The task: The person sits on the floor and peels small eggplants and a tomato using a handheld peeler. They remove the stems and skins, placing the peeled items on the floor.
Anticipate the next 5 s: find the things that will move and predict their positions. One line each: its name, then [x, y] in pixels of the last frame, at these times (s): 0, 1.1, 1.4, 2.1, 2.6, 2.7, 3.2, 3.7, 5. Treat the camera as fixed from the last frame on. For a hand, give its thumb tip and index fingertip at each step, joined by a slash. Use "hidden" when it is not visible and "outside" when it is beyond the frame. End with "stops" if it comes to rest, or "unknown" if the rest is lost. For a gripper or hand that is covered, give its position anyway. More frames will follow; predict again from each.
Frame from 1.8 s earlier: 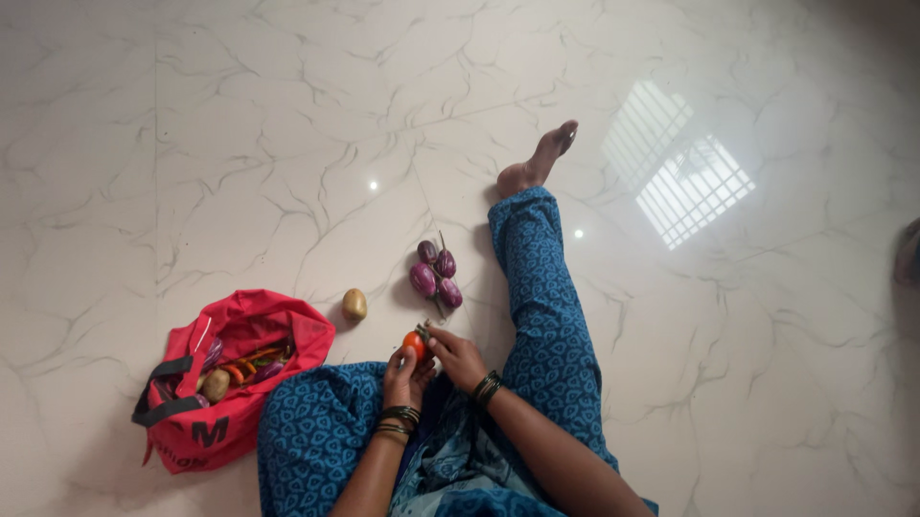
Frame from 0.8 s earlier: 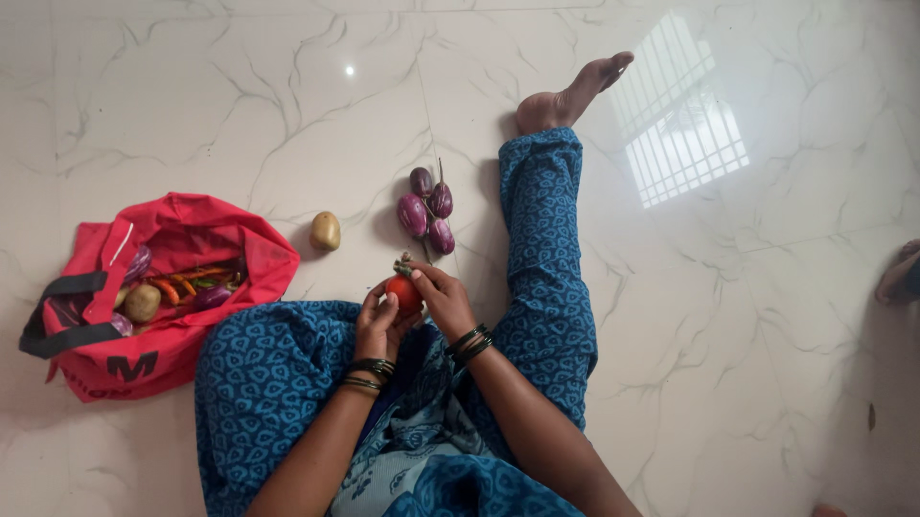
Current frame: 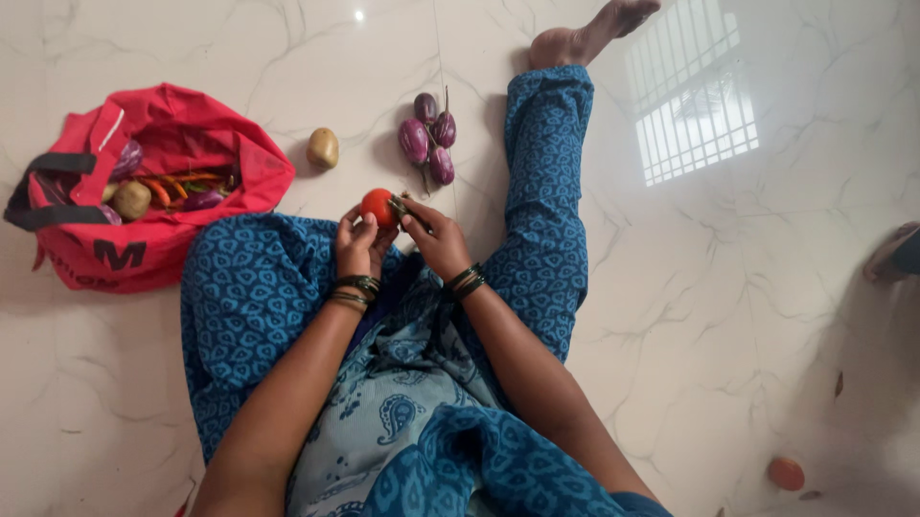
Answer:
red tomato: [378, 208] [365, 122] [365, 110] [352, 95] stops
small green checked cloth: [397, 207] [377, 112] [376, 96] [399, 228] [444, 186] [438, 194] [395, 215] hidden [398, 232]
striped purple eggplant with long stem: hidden hidden hidden [116, 217] [345, 167] [392, 201] [388, 201] [375, 204] [378, 220]
left hand: [371, 213]/[366, 203] [204, 194]/[166, 182] [201, 198]/[157, 186] [139, 211]/[131, 217] [334, 180]/[335, 149] [387, 218]/[388, 181] [379, 209]/[389, 192] [364, 214]/[377, 201] [380, 226]/[382, 210]
right hand: [404, 219]/[404, 200] [364, 145]/[368, 100] [382, 130]/[361, 94] [395, 241]/[391, 218] [444, 188]/[455, 163] [437, 191]/[440, 173] [401, 222]/[389, 196] [401, 237]/[380, 209] [398, 242]/[392, 217]

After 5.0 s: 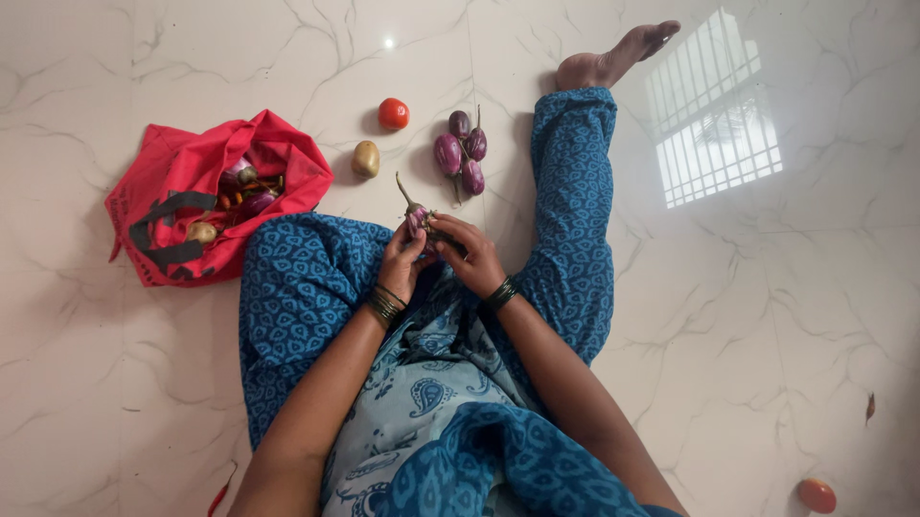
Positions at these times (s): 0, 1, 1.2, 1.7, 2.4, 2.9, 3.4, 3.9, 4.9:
small green checked cloth: [438, 236] [441, 250] hidden hidden hidden hidden [460, 314] [412, 304] [348, 300]
striped purple eggplant with long stem: [418, 225] [422, 234] [455, 250] [510, 253] [532, 272] [481, 326] [432, 303] [408, 317] [358, 314]
left hand: [421, 231]/[423, 216] [422, 239]/[418, 216] [434, 268]/[437, 234] [437, 304]/[446, 288] [465, 312]/[459, 303] [461, 362]/[475, 332] [438, 336]/[440, 287] [390, 335]/[401, 286] [329, 324]/[352, 282]
right hand: [439, 246]/[433, 221] [443, 261]/[442, 235] [446, 269]/[469, 228] [494, 258]/[516, 234] [514, 287]/[536, 253] [463, 350]/[485, 289] [476, 349]/[465, 308] [439, 350]/[419, 319] [392, 331]/[360, 306]

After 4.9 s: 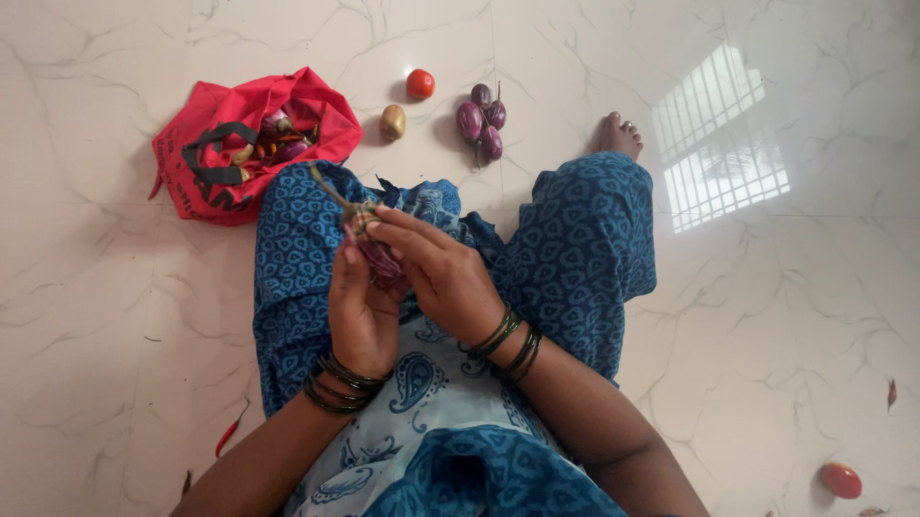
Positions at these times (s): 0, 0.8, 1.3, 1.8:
striped purple eggplant with long stem: [374, 250] [368, 254] [365, 247] [355, 231]
left hand: [347, 254]/[370, 221] [338, 259]/[355, 222] [339, 248]/[350, 214] [334, 238]/[356, 210]

